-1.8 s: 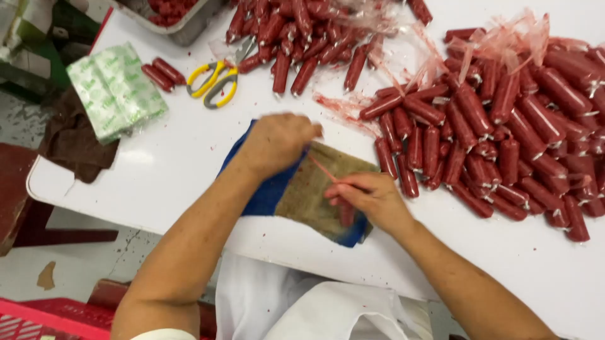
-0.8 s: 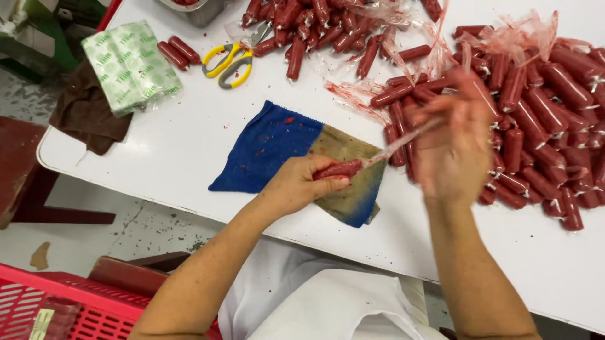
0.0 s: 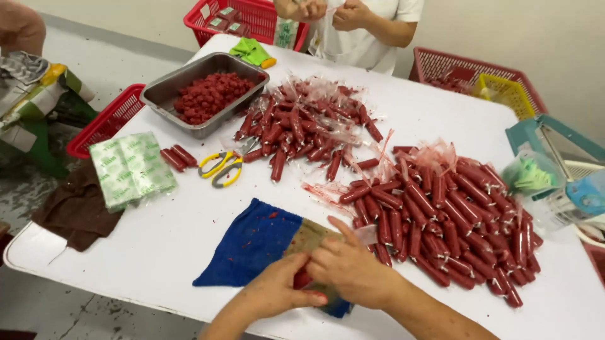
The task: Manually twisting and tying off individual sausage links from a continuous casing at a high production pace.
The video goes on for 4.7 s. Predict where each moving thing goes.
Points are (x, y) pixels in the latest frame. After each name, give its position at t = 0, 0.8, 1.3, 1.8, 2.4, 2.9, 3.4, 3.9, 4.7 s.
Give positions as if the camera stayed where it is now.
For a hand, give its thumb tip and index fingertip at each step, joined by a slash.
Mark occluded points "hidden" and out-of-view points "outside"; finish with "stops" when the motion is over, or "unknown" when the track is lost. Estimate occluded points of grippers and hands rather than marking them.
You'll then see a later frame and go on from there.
red sausage in clear casing: (302, 277) (247, 263) (212, 215) (290, 234) (325, 279) (315, 251) (323, 277) (333, 266) (366, 220)
left hand: (326, 302)/(312, 275) (272, 265)/(277, 243) (223, 207)/(231, 208) (276, 193)/(283, 196) (311, 318)/(316, 318) (335, 272)/(338, 275) (338, 296)/(325, 271) (325, 265)/(322, 255) (343, 174)/(329, 166)
right hand: (325, 267)/(320, 268) (279, 238)/(276, 220) (215, 136)/(184, 133) (296, 218)/(287, 220) (333, 291)/(325, 304) (330, 255)/(330, 254) (330, 282)/(325, 279) (321, 268)/(337, 251) (398, 177)/(408, 157)

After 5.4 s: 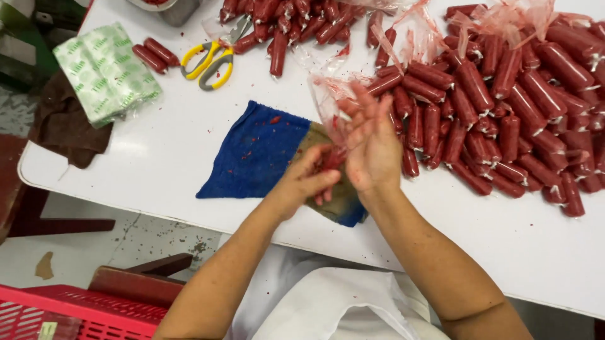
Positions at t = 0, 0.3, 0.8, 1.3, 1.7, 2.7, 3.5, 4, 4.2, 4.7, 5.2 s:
red sausage in clear casing: (331, 162) (315, 190) (298, 196) (264, 194) (207, 163) (260, 131) (333, 250) (316, 145) (322, 162) (332, 173) (353, 177)
left hand: (337, 176)/(337, 150) (330, 200)/(333, 185) (321, 212)/(305, 204) (275, 214)/(275, 206) (233, 161)/(238, 143) (247, 104)/(253, 109) (311, 228)/(323, 225) (332, 172)/(335, 179) (327, 182)/(327, 189) (342, 182)/(329, 180) (352, 177)/(356, 178)
right hand: (394, 98)/(355, 82) (355, 189)/(323, 164) (327, 173)/(327, 184) (303, 158)/(311, 163) (252, 86)/(236, 89) (272, 133)/(276, 142) (349, 252)/(345, 252) (335, 161)/(329, 165) (350, 166)/(333, 176) (338, 179)/(334, 172) (346, 163)/(335, 148)

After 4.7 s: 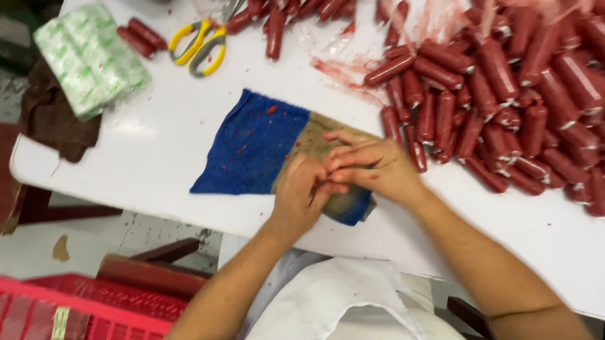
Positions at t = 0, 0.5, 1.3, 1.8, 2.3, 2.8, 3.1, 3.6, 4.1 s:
red sausage in clear casing: (328, 172) (349, 177) (435, 26) stops
red sausage in clear casing: (383, 10) (383, 10) outside (356, 112) (346, 148) (360, 161) (346, 197) (334, 198) (324, 263)
left hand: (339, 182)/(326, 178) (350, 176)/(355, 176) outside (344, 127)/(349, 81) (347, 122)/(361, 119) (369, 147)/(397, 136) (385, 138)/(392, 157) (199, 240)/(256, 152) (322, 237)/(327, 229)
right hand: (334, 179)/(330, 171) (342, 163)/(331, 144) outside (400, 63)/(361, 47) (340, 141)/(324, 136) (361, 142)/(355, 147) (353, 179)/(342, 193) (352, 194)/(335, 197) (348, 257)/(343, 253)

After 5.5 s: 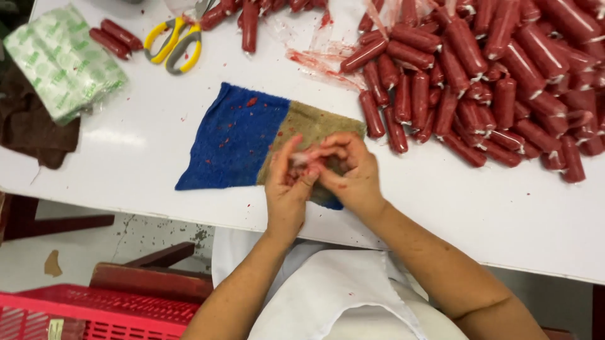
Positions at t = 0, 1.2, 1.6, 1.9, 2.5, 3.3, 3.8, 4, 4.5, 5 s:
red sausage in clear casing: (321, 162) outside stops
red sausage in clear casing: outside outside outside (302, 112) (309, 175) (262, 193) (187, 168) (167, 136) (231, 125) (327, 164)
left hand: (314, 166)/(296, 137) (312, 27)/(329, 8) outside (287, 120)/(299, 103) (317, 183)/(300, 195) (267, 216)/(284, 174) (174, 160)/(190, 159) (151, 126)/(158, 119) (200, 107)/(206, 111) (304, 218)/(318, 220)
right hand: (311, 166)/(325, 140) (431, 89)/(423, 64) (371, 176)/(356, 155) (350, 77)/(327, 55) (342, 172)/(312, 153) (299, 140)/(305, 154) outside outside (229, 127)/(219, 131) (302, 202)/(304, 197)

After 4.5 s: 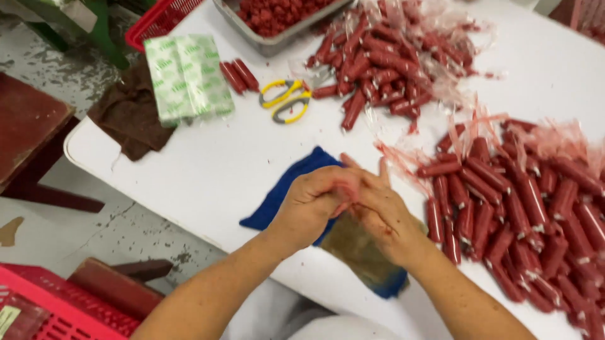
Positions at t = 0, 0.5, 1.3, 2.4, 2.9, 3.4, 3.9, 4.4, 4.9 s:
red sausage in clear casing: (346, 200) (389, 254) (388, 263) (379, 257) (500, 137) (483, 130) stops
red sausage in clear casing: (354, 110) (354, 110) (354, 110) (354, 110) (354, 110) (373, 141) (385, 248) (378, 268) (359, 274)
left hand: (350, 187)/(357, 193) (370, 305)/(378, 311) (399, 264)/(395, 262) (423, 266)/(427, 263) (377, 169)/(382, 150) (376, 156)/(367, 149) (398, 267)/(395, 256) (400, 284)/(391, 279) (367, 293)/(375, 281)
right hand: (361, 209)/(338, 203) (375, 290)/(374, 284) (409, 271)/(405, 272) (395, 261)/(387, 249) (513, 153)/(512, 142) (424, 225)/(408, 203) (506, 234)/(513, 198) (440, 267)/(419, 271) (394, 255)/(381, 243)

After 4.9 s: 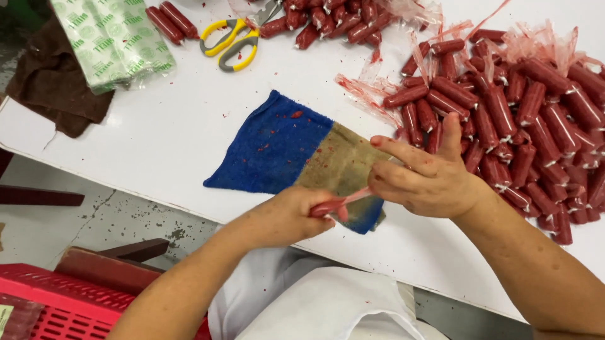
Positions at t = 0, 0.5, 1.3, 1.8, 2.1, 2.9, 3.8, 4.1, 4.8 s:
red sausage in clear casing: (324, 208) (257, 172) (285, 112) (360, 174) (360, 211) (362, 183) (379, 167) (367, 183) (438, 60)
left hand: (334, 224)/(342, 212) (283, 168)/(291, 153) (280, 92)/(289, 97) (293, 207)/(315, 198) (336, 236)/(346, 236) (354, 183)/(355, 194) (366, 171)/(369, 159) (350, 150)/(357, 154) (374, 48)/(361, 32)
right hand: (349, 180)/(338, 172) (355, 68)/(353, 63) (303, 118)/(281, 126) (341, 211)/(345, 205) (373, 235)/(364, 239) (374, 179)/(364, 191) (361, 172)/(375, 155) (358, 169)/(354, 185) (404, 128)/(394, 118)

